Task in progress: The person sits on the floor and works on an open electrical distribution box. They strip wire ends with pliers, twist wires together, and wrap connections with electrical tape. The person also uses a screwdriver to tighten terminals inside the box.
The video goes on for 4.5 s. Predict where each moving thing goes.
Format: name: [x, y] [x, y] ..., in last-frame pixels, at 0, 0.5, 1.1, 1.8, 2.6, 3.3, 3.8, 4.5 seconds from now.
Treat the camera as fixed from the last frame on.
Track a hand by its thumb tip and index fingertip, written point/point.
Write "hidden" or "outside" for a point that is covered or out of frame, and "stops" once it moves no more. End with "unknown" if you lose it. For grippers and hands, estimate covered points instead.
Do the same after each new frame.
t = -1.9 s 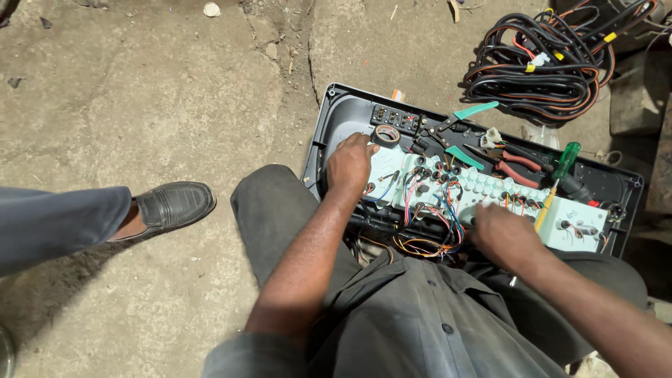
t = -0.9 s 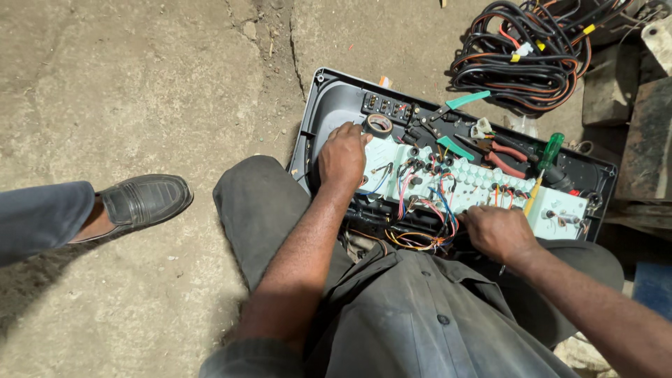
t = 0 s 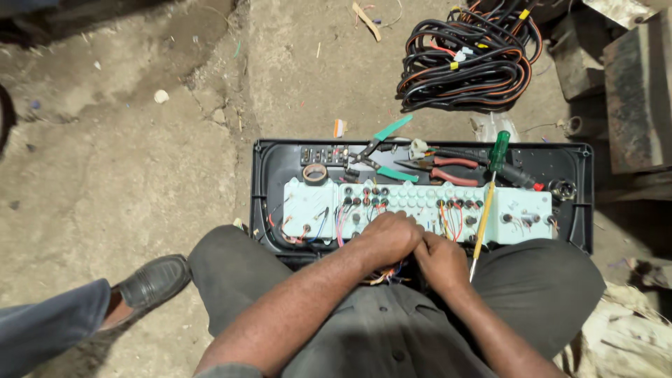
bundle of thin multicoloured wires: [397, 269] [354, 245] [354, 234] [349, 234] [347, 233] [400, 266] stops
left hand: [410, 242]/[411, 239] [411, 244]/[410, 237] [401, 245]/[395, 244] [396, 246]/[392, 240] [404, 251]/[397, 248] [402, 235]/[405, 231] [406, 233]/[406, 229] [408, 234]/[405, 227]
right hand: [415, 241]/[420, 241] [414, 246]/[414, 247] [422, 238]/[407, 231] [403, 233]/[390, 231] [405, 237]/[394, 235] [416, 244]/[419, 235] [424, 238]/[427, 236] [429, 235]/[435, 228]

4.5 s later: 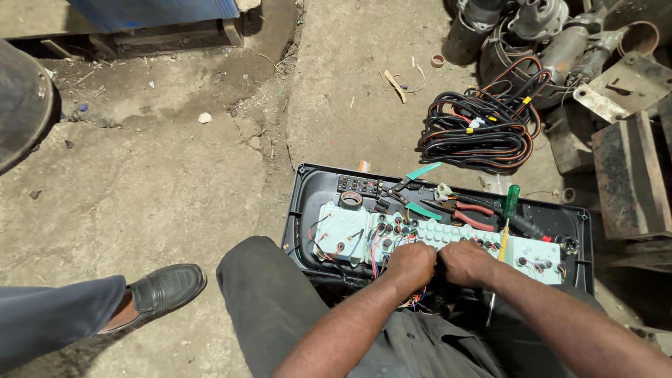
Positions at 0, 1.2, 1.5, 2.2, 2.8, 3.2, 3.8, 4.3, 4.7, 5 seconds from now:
bundle of thin multicoloured wires: [419, 294] [420, 296] [419, 293] [419, 294] [420, 294] [423, 296] [422, 301] [392, 270] stops
right hand: [448, 270]/[452, 266] [448, 280]/[451, 279] [449, 280]/[449, 276] [441, 269]/[438, 281] [448, 267]/[448, 275] [455, 281]/[453, 273] [451, 280]/[454, 276] [451, 282]/[456, 282] [452, 281]/[454, 277] [454, 278]/[456, 273]

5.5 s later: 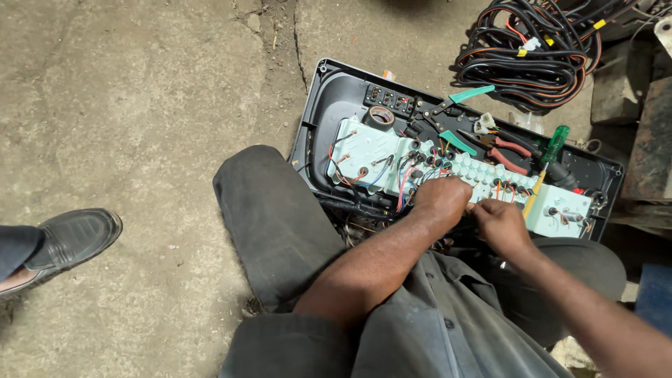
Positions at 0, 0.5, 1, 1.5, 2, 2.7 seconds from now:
bundle of thin multicoloured wires: [445, 237] [444, 240] [436, 227] [429, 237] [425, 228] [415, 215]
left hand: [461, 207]/[458, 202] [458, 203]/[456, 200] [450, 205]/[449, 193] [442, 207]/[434, 207] [444, 206]/[423, 204] [455, 140]/[430, 145]
right hand: [472, 207]/[473, 216] [476, 201]/[471, 209] [467, 213]/[460, 211] [444, 210]/[449, 198] [440, 210]/[440, 200] [434, 210]/[437, 201]

